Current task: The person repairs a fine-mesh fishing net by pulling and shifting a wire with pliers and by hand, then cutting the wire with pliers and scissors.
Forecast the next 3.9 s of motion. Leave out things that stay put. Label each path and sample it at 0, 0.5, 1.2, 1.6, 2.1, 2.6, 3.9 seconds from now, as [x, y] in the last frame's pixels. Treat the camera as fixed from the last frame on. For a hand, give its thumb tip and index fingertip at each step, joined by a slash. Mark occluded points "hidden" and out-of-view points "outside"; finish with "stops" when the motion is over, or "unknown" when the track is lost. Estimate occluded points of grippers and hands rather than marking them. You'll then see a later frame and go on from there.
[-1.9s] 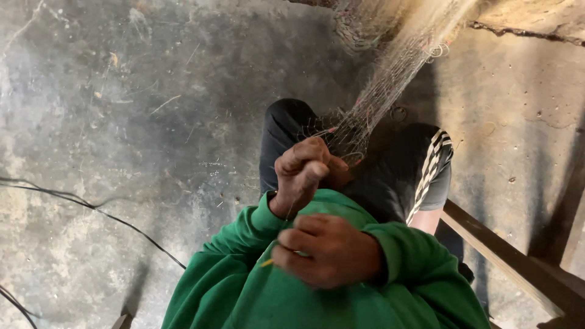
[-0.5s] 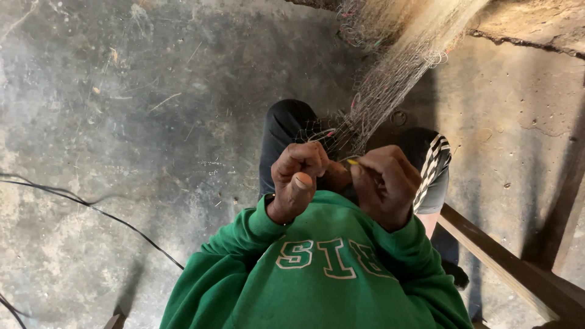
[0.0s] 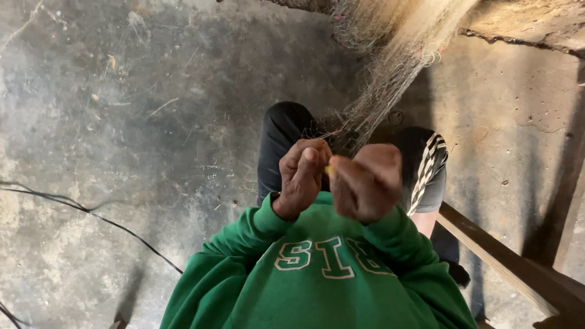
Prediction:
yellow netting needle: [331, 170] [292, 299] [313, 293] [325, 289] [350, 143] [344, 134] [352, 157]
left hand: [306, 151]/[328, 152] [309, 147]/[314, 149] [335, 149]/[328, 142] [309, 150]/[320, 139] [310, 145]/[324, 127] [314, 144]/[330, 132] [325, 164]/[317, 142]
right hand: [333, 175]/[331, 165] [308, 288]/[289, 298] [435, 328]/outside [343, 284]/[330, 281] [359, 145]/[348, 133] [353, 135]/[345, 128] [359, 156]/[354, 152]

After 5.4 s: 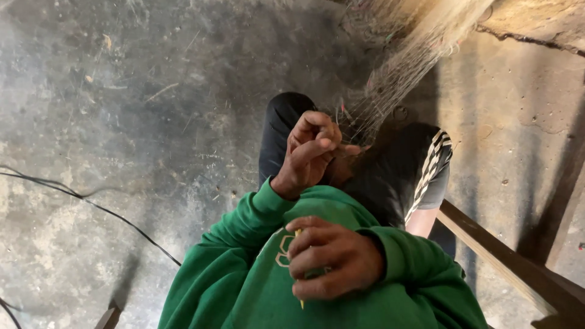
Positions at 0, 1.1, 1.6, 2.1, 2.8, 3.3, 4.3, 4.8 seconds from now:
yellow netting needle: [299, 267] [317, 255] [281, 275] [281, 230] [343, 150] [359, 223] [328, 158] [421, 247]
fine-mesh fishing net: [413, 57] [406, 39] [406, 46] [407, 52] [402, 50] [407, 46] [415, 46] [405, 46]
left hand: [331, 141]/[327, 132] [305, 135]/[290, 131] [325, 148]/[304, 137] [334, 152]/[317, 139] [310, 161]/[296, 132] [298, 148]/[298, 126] [319, 142]/[321, 140] [321, 146]/[307, 142]
right hand: [303, 296]/[298, 296] [320, 254]/[316, 249] [284, 279]/[277, 275] [257, 257]/[258, 257] [343, 147]/[348, 156] [354, 224]/[354, 219] [330, 151]/[329, 147] [453, 266]/[453, 261]

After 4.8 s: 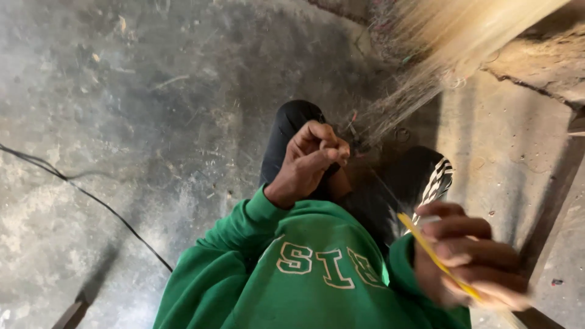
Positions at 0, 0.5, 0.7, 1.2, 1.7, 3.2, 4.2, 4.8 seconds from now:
yellow netting needle: [435, 259] [322, 280] [336, 233] [360, 147] [339, 149] [393, 191] [381, 185] [412, 194]
fine-mesh fishing net: [437, 66] [441, 71] [438, 71] [423, 77] [424, 79] [444, 90] [434, 83] [436, 76]
left hand: [340, 151]/[326, 145] [362, 168]/[354, 154] [341, 145]/[348, 141] [332, 143]/[343, 138] [339, 141]/[341, 148] [364, 145]/[360, 133] [344, 147]/[349, 130] [342, 146]/[341, 125]
right hand: [465, 279]/[467, 274] [332, 271]/[330, 276] [337, 237]/[336, 239] [364, 144]/[369, 146] [344, 148]/[348, 143] [400, 186]/[394, 188] [389, 177]/[386, 178] [419, 193]/[418, 189]

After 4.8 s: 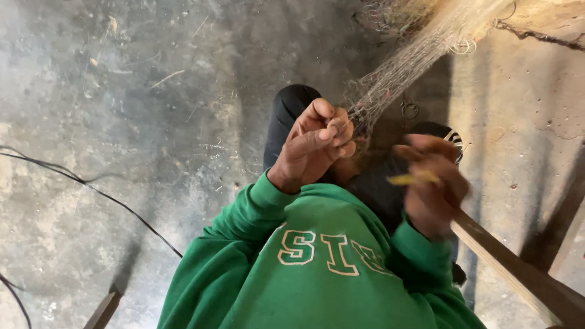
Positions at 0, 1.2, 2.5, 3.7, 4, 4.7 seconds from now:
yellow netting needle: [413, 179] [360, 145] hidden [303, 256] [296, 253] [321, 195]
left hand: [332, 135]/[330, 113] [327, 149]/[320, 137] [322, 159]/[326, 123] [318, 141]/[321, 136] [324, 153]/[318, 137] [320, 154]/[327, 118]
right hand: [420, 178]/[419, 174] [375, 139]/[389, 146] [361, 184]/[346, 188] [296, 275]/[293, 273] [292, 270]/[287, 270] [361, 152]/[347, 138]

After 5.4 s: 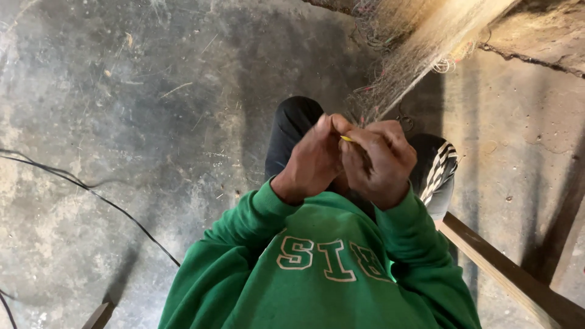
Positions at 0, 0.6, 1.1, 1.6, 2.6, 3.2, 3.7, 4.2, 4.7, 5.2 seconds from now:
yellow netting needle: [347, 139] [329, 241] [375, 168] [376, 172] [433, 240] [362, 159] [357, 157] [354, 161] [407, 206] [360, 227]
fine-mesh fishing net: [424, 53] [422, 58] [430, 60] [426, 64] [422, 62] [426, 63] [427, 64] [428, 58] [441, 55] [432, 60]
left hand: [327, 124]/[350, 130] [343, 155]/[338, 140] [341, 154]/[336, 136] [335, 140]/[324, 130] [335, 141]/[323, 144] [337, 150]/[329, 139] [344, 159]/[331, 150] [337, 159]/[322, 144] [352, 161]/[338, 158] [360, 154]/[350, 132]
right hand: [349, 139]/[346, 128] [353, 272]/[344, 267] [389, 158]/[383, 160] [388, 161]/[383, 164] [440, 229]/[443, 222] [367, 158]/[369, 156] [357, 158]/[360, 145] [352, 159]/[354, 149] [413, 205]/[416, 205] [371, 225]/[368, 223]

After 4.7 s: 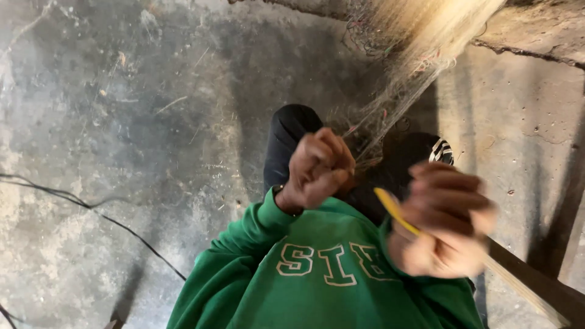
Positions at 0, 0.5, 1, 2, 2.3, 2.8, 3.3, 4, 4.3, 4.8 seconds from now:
yellow netting needle: [399, 214] [355, 236] [375, 182] [408, 194] [431, 226] [293, 263] [353, 157] [344, 164] [331, 190] [321, 238]
fine-mesh fishing net: [422, 62] [416, 64] [417, 65] [403, 69] [403, 68] [407, 69] [397, 70] [404, 65] stops
left hand: [343, 170]/[328, 168] [352, 160]/[341, 139] [341, 143]/[327, 135] [329, 148]/[314, 146] [333, 151]/[319, 148] [346, 184]/[328, 162] [330, 157]/[329, 163] [335, 152]/[333, 157] [331, 149]/[331, 152] [341, 177]/[337, 172]
right hand: [405, 213]/[407, 213] [366, 233]/[362, 231] [384, 173]/[378, 176] [423, 193]/[412, 190] [455, 232]/[448, 224] [306, 261]/[302, 254] [373, 151]/[356, 154] [343, 157]/[347, 161] [316, 216]/[313, 224] [298, 265]/[297, 262]

